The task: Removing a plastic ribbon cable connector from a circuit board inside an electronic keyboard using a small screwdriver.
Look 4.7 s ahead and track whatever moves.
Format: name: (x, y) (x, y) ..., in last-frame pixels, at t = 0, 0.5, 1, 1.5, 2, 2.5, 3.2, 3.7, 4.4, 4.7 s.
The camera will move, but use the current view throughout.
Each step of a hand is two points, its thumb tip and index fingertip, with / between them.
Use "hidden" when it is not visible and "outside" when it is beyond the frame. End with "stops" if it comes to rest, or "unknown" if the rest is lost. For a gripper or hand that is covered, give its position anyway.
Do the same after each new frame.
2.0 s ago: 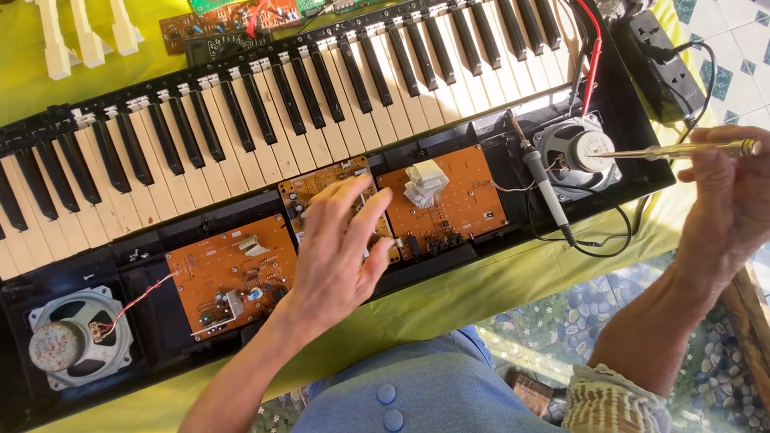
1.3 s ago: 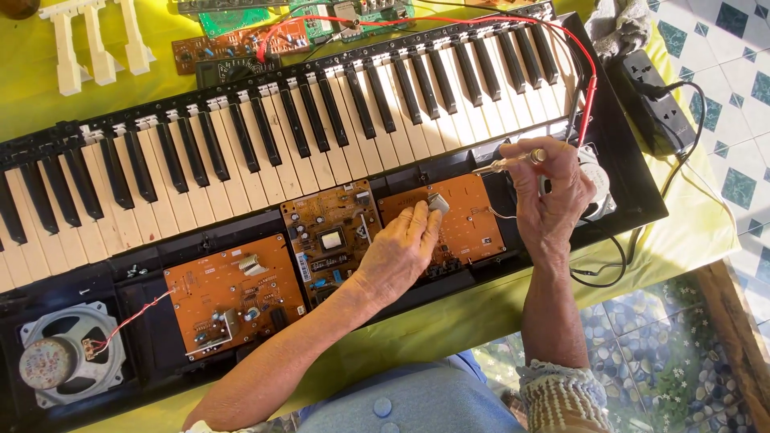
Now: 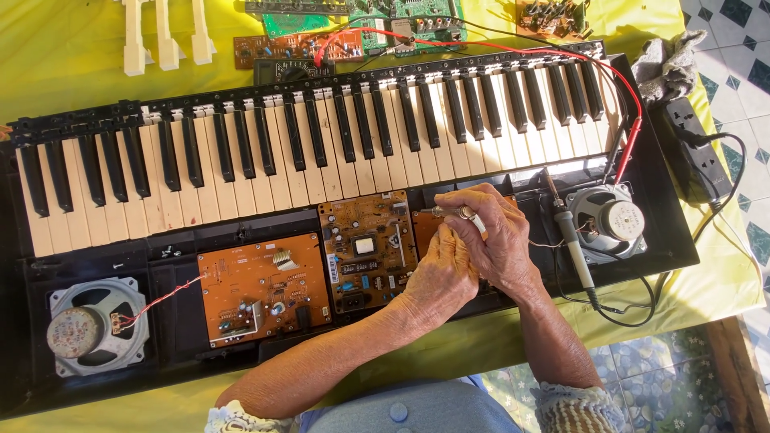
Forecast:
small clear-handled screwdriver: (455, 212) (454, 212) (457, 210) (456, 214) (469, 212) (490, 207) (518, 197) (564, 194) (512, 206) (514, 204)
left hand: (463, 259)/(467, 243) (462, 266)/(467, 253) (414, 217)/(414, 214) (417, 214)/(416, 214) (414, 215)/(417, 211) (415, 216)/(421, 205) (427, 206)/(429, 198) (494, 228)/(507, 195) (476, 278)/(484, 257) (478, 276)/(486, 256)
right hand: (442, 216)/(445, 200) (441, 215)/(443, 202) (451, 211)/(452, 198) (448, 214)/(453, 203) (470, 213)/(477, 205) (495, 208)/(508, 201) (534, 199)/(546, 190) (596, 196)/(595, 186) (525, 203)/(529, 196) (521, 203)/(524, 195)

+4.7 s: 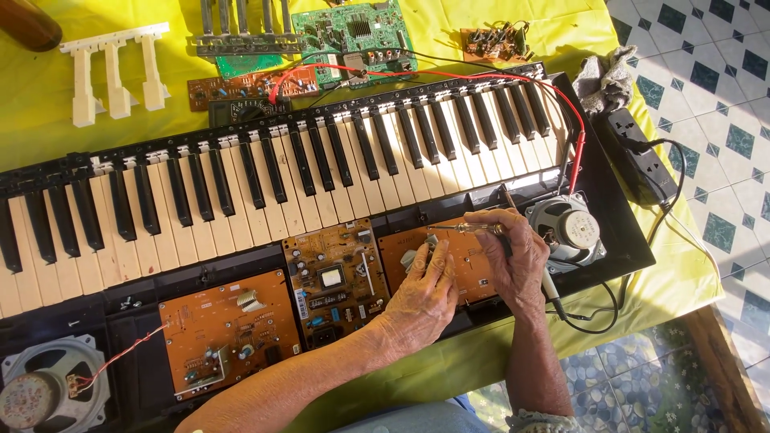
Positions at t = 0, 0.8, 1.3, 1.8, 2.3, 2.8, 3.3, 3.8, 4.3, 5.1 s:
small clear-handled screwdriver: (469, 227) (465, 226) (467, 221) (452, 222) (438, 228) (449, 233) (455, 232) (456, 233) (460, 236) (447, 233)
folded white ribbon cable: (416, 254) (415, 254) (429, 261) (429, 261) (429, 261) (429, 261) (431, 254) (394, 237) (402, 195) (393, 189)
left hand: (447, 298)/(453, 277) (454, 305)/(456, 273) (435, 226)/(443, 208) (446, 229)/(442, 229) (439, 227)/(426, 226) (437, 233)/(431, 231) (425, 269)/(425, 251) (401, 242)/(396, 223) (402, 191)/(401, 173) (393, 180)/(384, 167)
right hand: (475, 226)/(478, 218) (476, 226)/(480, 217) (452, 222)/(454, 213) (434, 223)/(441, 209) (422, 228)/(426, 218) (436, 231)/(441, 222) (454, 232)/(460, 221) (456, 233)/(462, 220) (460, 235)/(466, 221) (445, 231)/(448, 214)

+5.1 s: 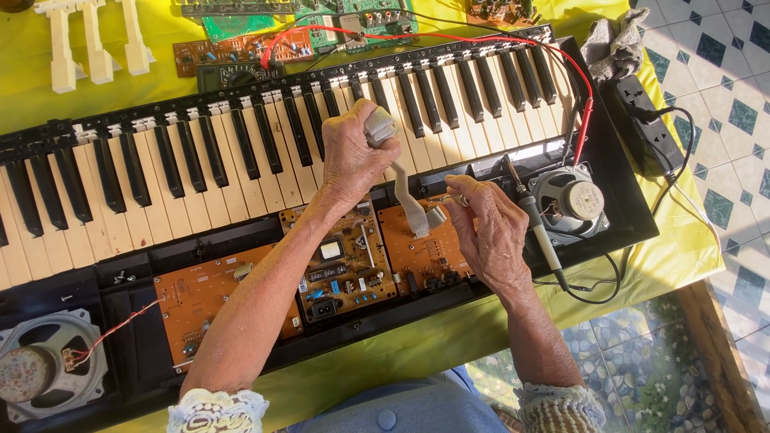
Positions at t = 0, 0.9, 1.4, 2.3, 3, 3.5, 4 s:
small clear-handled screwdriver: (448, 200) (480, 189) (476, 214) (457, 209) (470, 214) (482, 219) (482, 219)
folded white ribbon cable: (391, 154) (380, 217) (390, 237) (379, 230) (472, 169) (442, 174) (471, 172)
left hand: (390, 146)/(382, 132) (378, 216)/(378, 202) (393, 249)/(395, 238) (380, 233)/(376, 225) (436, 239)/(411, 172) (419, 272)/(398, 239) (417, 268)/(401, 238)
right hand: (445, 196)/(449, 178) (485, 187)/(495, 175) (480, 219)/(493, 224) (475, 178)/(462, 181) (448, 174)/(441, 207) (411, 185)/(419, 222) (443, 171)/(452, 214)

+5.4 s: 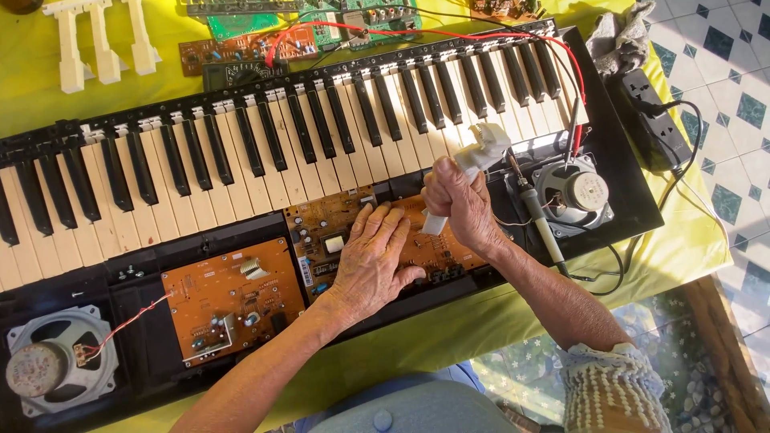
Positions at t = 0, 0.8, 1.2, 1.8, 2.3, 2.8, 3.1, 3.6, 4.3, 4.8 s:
folded white ribbon cable: (473, 162) (443, 184) (411, 182) (521, 164) (518, 159) (408, 251) (394, 297) (521, 157) (534, 169) (403, 258)
left hand: (426, 270)/(409, 220) (433, 267)/(415, 226) (430, 263)/(411, 226) (429, 273)/(410, 224) (431, 268)/(411, 222) (413, 264)/(410, 225) (411, 267)/(409, 225) (430, 272)/(411, 223) stops
right hand: (446, 155)/(452, 195) (403, 198)/(422, 230) (386, 189)/(406, 223) (491, 157)/(499, 196) (506, 145)/(507, 184) (398, 226)/(405, 229) (383, 273)/(393, 284) (476, 159)/(484, 201) (506, 149)/(511, 188) (492, 139)/(498, 178)

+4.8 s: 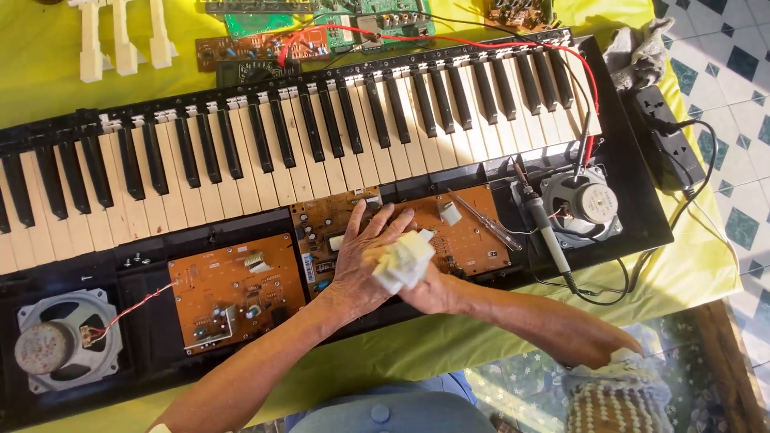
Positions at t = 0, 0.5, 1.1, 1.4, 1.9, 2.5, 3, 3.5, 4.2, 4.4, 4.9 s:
folded white ribbon cable: (403, 261) (383, 219) (368, 236) (557, 173) (516, 144) (385, 244) (521, 162) (519, 174) (470, 167) (450, 206) (453, 184)
left hand: (424, 274)/(413, 226) (419, 265)/(416, 227) (429, 276)/(413, 226) (427, 278)/(412, 226) (439, 328)/(415, 256) (409, 313)/(403, 287) (427, 334)/(414, 257) (424, 322)/(416, 253) (429, 320)/(419, 255) stops
right hand: (495, 146)/(500, 186) (409, 231)/(412, 224) (519, 166)/(517, 208) (534, 158)/(526, 204) (478, 133)/(489, 176) (377, 236)/(382, 247) (491, 143)/(487, 188) (484, 164)/(488, 196) (438, 180)/(433, 223) (404, 221)/(412, 257) (420, 205)/(430, 240)

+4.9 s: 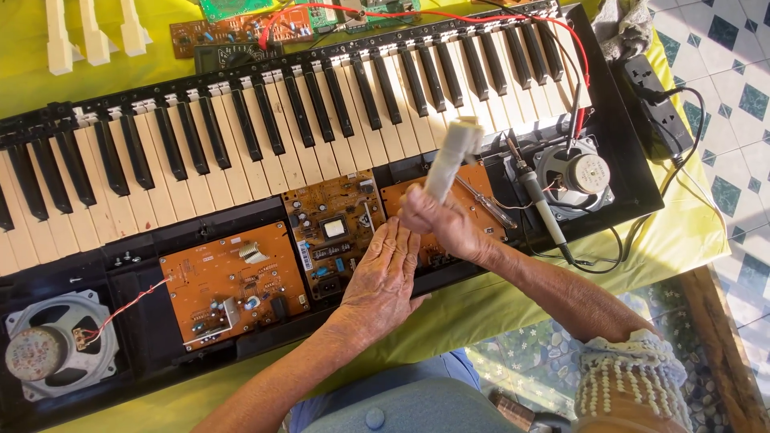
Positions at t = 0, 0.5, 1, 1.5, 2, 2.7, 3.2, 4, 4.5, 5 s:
folded white ribbon cable: (449, 162) (484, 150) (424, 176) (402, 117) (383, 119) (461, 136) (411, 181) (451, 197) (461, 192) (470, 137)
right hand: (416, 185)/(427, 220) (452, 157)/(456, 203) (419, 180)/(424, 221) (376, 136)/(399, 179) (353, 140)/(375, 179) (428, 156)/(448, 199) (395, 198)/(403, 229) (399, 224)/(387, 240) (423, 196)/(430, 226) (441, 131)/(416, 163)

